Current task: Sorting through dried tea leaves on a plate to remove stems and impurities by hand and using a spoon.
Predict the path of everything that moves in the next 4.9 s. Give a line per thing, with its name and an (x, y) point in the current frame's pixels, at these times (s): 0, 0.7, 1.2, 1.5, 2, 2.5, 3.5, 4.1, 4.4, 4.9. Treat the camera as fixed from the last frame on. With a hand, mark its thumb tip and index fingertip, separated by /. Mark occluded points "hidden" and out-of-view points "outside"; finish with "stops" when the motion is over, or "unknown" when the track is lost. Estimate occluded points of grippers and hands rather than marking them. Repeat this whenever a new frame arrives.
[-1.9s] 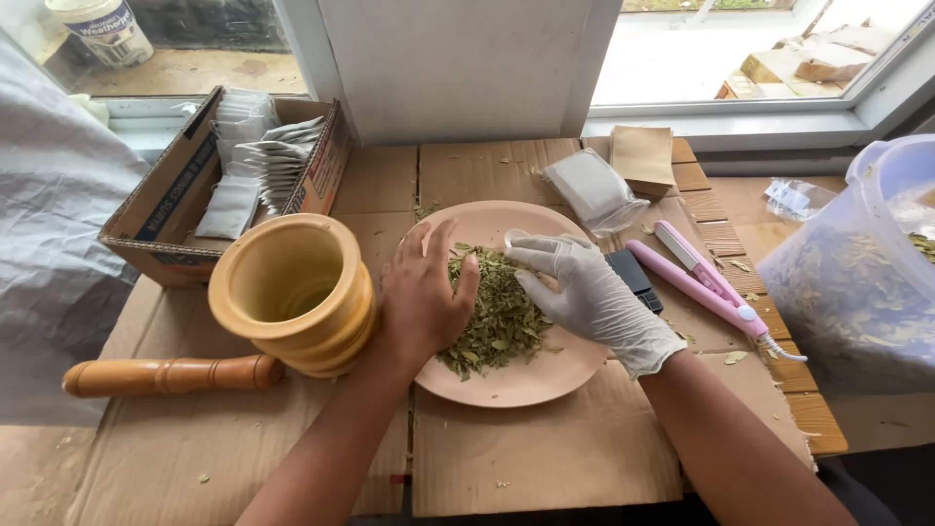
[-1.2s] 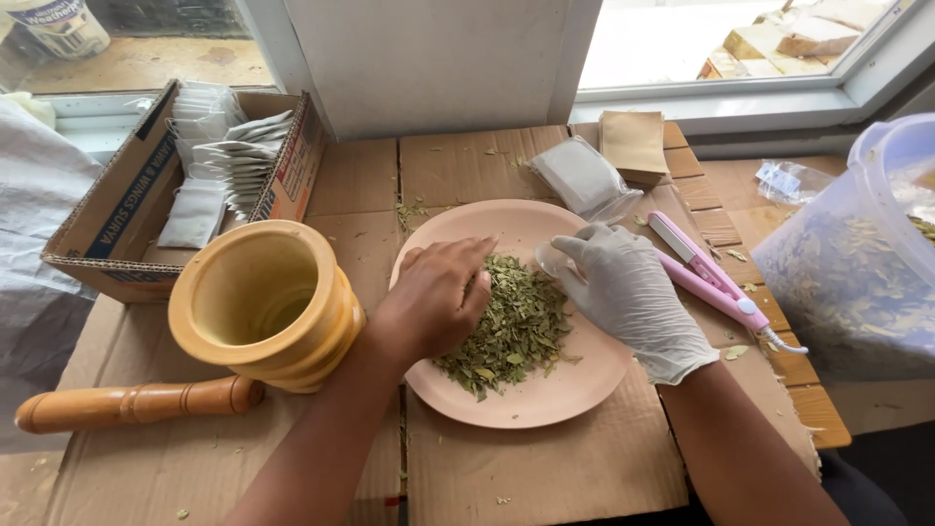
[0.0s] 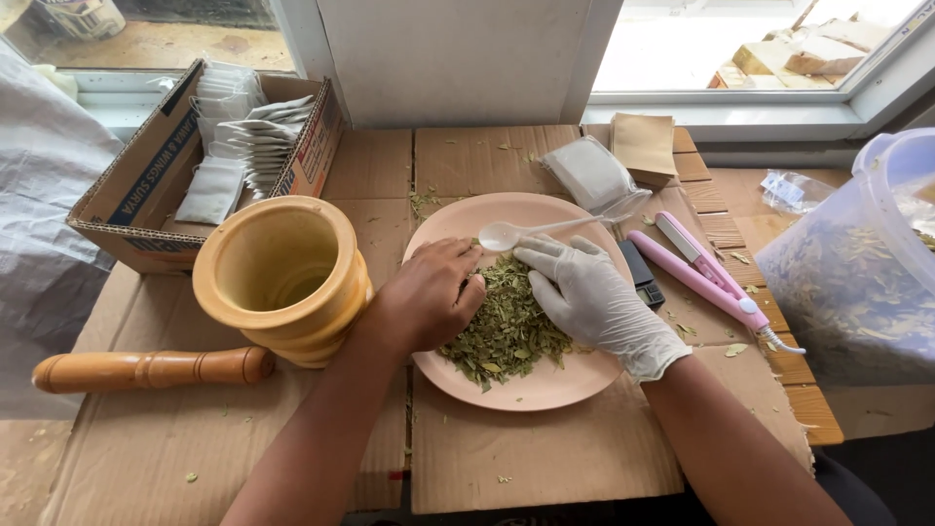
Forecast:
white plastic spoon: (533, 229) (517, 218) (517, 218) (517, 218) (517, 218) (517, 218) (478, 268) (485, 273) stops
pile of dried green tea leaves: (501, 321) (500, 324) (496, 344) (494, 338) (502, 320) (504, 322) (501, 326) (501, 326) (505, 326) (505, 334)
left hand: (486, 278)/(484, 253) (487, 285)/(495, 247) (476, 318)/(486, 285) (500, 424)/(478, 276) (529, 349)/(482, 251) (516, 377)/(495, 260) (487, 386)/(467, 269) (471, 365)/(474, 301) (491, 353)/(480, 284) (498, 296)/(502, 289)
right hand: (529, 276)/(512, 250) (521, 283)/(494, 251) (505, 312)/(478, 279) (512, 392)/(491, 269) (509, 355)/(499, 269) (515, 345)/(502, 273) (500, 271)/(491, 259) (542, 301)/(518, 286) (535, 292)/(510, 283) (523, 313)/(504, 301)

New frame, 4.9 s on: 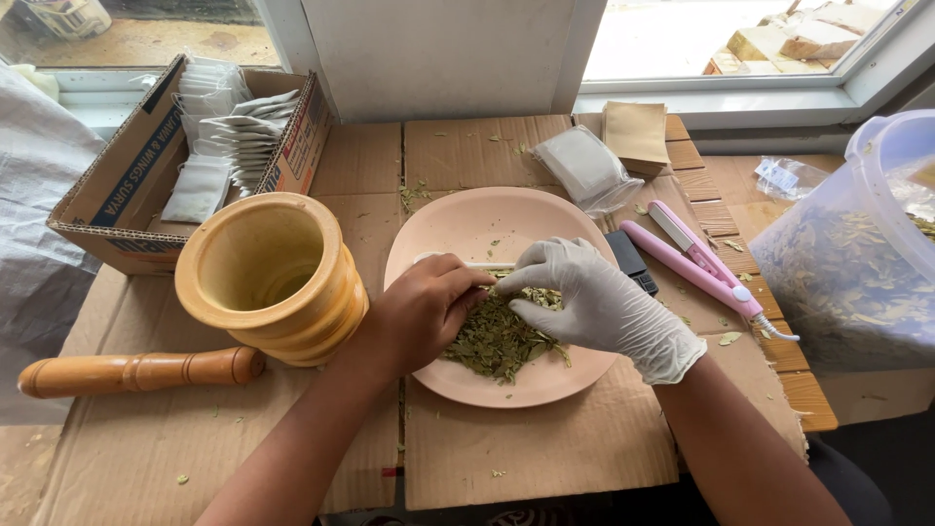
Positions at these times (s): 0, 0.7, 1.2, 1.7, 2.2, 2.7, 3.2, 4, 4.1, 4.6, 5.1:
left hand: (489, 290)/(493, 282) (487, 296)/(489, 283) (485, 296)/(487, 287) (482, 292)/(482, 284) (482, 292)/(486, 288) (485, 291)/(487, 274) (470, 282)/(474, 270) (471, 291)/(490, 268) (475, 292)/(490, 259) (481, 293)/(485, 267) (484, 285)/(481, 263)
right hand: (515, 306)/(495, 295) (506, 296)/(499, 291) (498, 296)/(489, 292) (503, 294)/(497, 289) (502, 297)/(489, 293) (501, 288)/(490, 283) (507, 268)/(491, 269) (509, 271)/(489, 262) (512, 284)/(497, 280) (496, 296)/(486, 295) (492, 275)/(488, 282)

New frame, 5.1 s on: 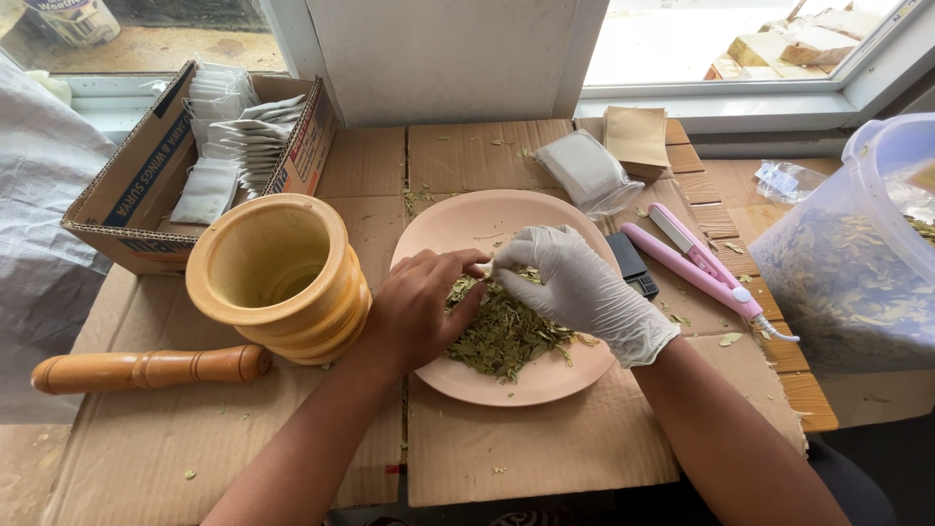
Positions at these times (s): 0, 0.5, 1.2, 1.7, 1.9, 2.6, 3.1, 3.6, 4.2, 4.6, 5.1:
left hand: (486, 285)/(483, 263) (489, 265)/(484, 263) (479, 266)/(480, 256) (476, 266)/(473, 265) (475, 266)/(472, 265) (444, 266)/(463, 238) (413, 298)/(441, 252) (422, 289)/(468, 251) (424, 292)/(446, 277) (427, 298)/(447, 283) (431, 299)/(447, 287)
right hand: (493, 275)/(490, 282) (496, 255)/(494, 257) (496, 262)/(492, 260) (493, 265)/(488, 255) (494, 269)/(489, 264) (503, 245)/(496, 233) (503, 264)/(492, 254) stops

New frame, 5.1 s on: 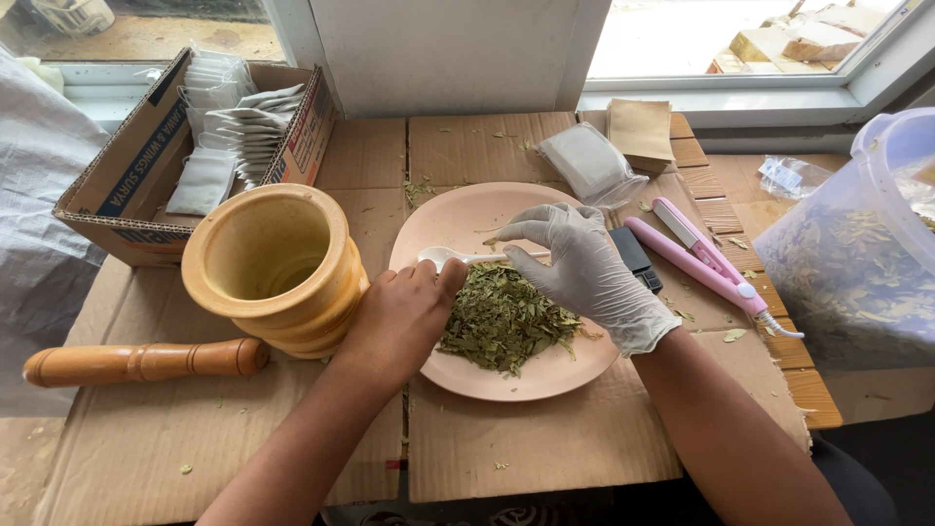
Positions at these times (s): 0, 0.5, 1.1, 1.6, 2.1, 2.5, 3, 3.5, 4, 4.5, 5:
left hand: (432, 294)/(450, 281) (431, 282)/(444, 277) (454, 271)/(464, 261) (456, 266)/(458, 254) (452, 270)/(454, 254) (461, 268)/(448, 247) (465, 270)/(448, 248) (468, 265)/(466, 246) (450, 274)/(466, 271) (496, 314)/(483, 272) (502, 332)/(494, 287)
right hand: (505, 255)/(496, 246) (501, 258)/(493, 250) (464, 290)/(452, 279) (485, 259)/(481, 252) (491, 263)/(485, 257) (487, 257)/(483, 249) (464, 258)/(462, 245) (485, 232)/(481, 221) (527, 234)/(515, 213) (547, 293)/(529, 275) (532, 337)/(519, 323)

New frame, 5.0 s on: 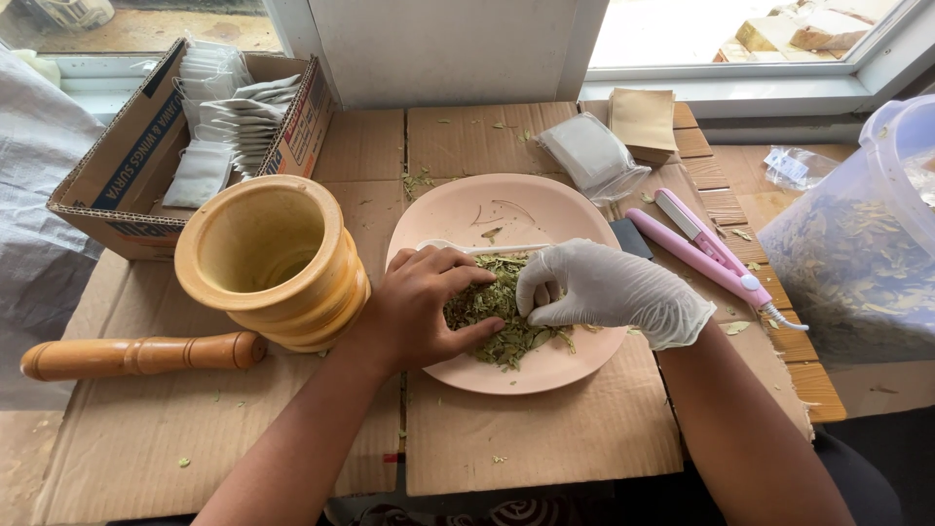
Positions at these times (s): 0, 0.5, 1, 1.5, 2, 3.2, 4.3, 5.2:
left hand: (501, 326)/(493, 280) (506, 313)/(505, 288) (506, 303)/(501, 284) (498, 287)/(493, 281) (493, 282)/(496, 262) (493, 288)/(489, 286) (457, 267)/(467, 271) (473, 283)/(474, 267)
right hand: (531, 331)/(519, 317) (526, 309)/(523, 300) (514, 296)/(516, 286) (501, 289)/(502, 282) (504, 279)/(499, 273) (508, 247)/(503, 240) (527, 228)/(486, 227) (556, 236)/(528, 226)

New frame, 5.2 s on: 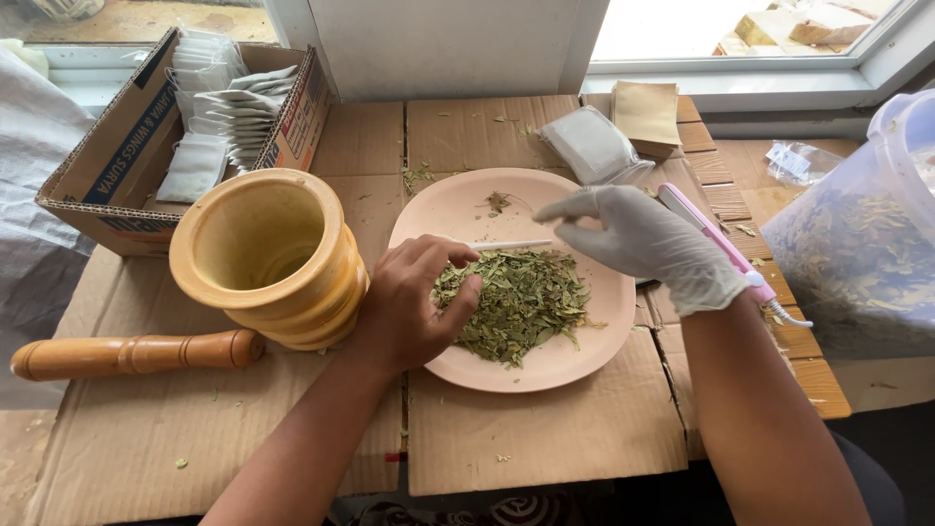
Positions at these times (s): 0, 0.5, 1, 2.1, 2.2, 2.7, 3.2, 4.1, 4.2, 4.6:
left hand: (476, 278)/(477, 261) (475, 282)/(481, 263) (471, 276)/(481, 260) (469, 275)/(479, 259) (471, 274)/(479, 257) (521, 251)/(527, 231) (502, 259)/(510, 230) (525, 245)/(530, 228) (525, 245)/(528, 225) (512, 239)/(520, 232)
right hand: (560, 229)/(531, 220) (569, 259)/(562, 256) (559, 251)/(574, 248) (539, 246)/(530, 234) (536, 241)/(526, 227) (533, 217)/(518, 207) (565, 252)/(557, 253) (549, 253)/(568, 248) (548, 251)/(564, 247) (533, 249)/(545, 248)

